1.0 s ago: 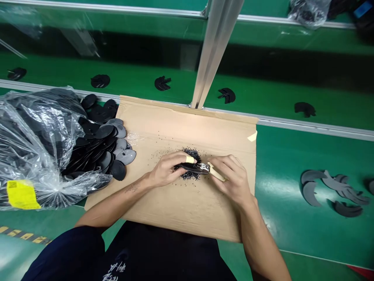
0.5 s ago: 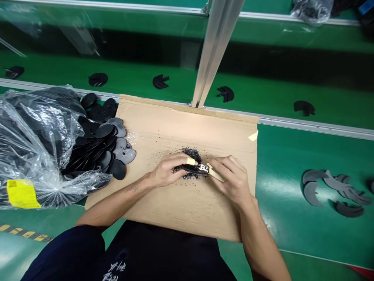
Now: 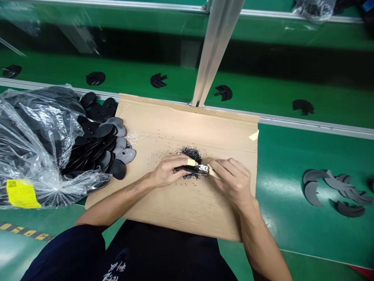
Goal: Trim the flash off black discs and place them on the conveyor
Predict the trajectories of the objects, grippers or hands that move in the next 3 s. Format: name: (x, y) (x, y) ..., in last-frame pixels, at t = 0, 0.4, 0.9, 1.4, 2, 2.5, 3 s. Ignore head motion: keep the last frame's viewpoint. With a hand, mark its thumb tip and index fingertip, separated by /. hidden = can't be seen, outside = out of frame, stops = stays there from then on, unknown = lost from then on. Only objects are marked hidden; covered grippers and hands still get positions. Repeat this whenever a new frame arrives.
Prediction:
black plastic disc: (191, 169) (190, 169) (191, 171) (193, 163) (194, 171) (189, 149) (136, 76)
flush cutters with cream handles: (212, 171) (212, 172) (211, 169) (224, 169) (222, 173) (227, 166) (227, 148)
left hand: (192, 169)/(197, 164) (191, 169)/(198, 164) (192, 171)/(198, 165) (193, 166)/(192, 162) (201, 160)/(201, 162) (190, 147)/(195, 142) (138, 72)/(134, 71)
right hand: (209, 164)/(207, 161) (209, 167)/(203, 165) (211, 164)/(205, 160) (213, 167)/(211, 157) (212, 169)/(210, 165) (219, 161)/(217, 153) (222, 147)/(224, 139)

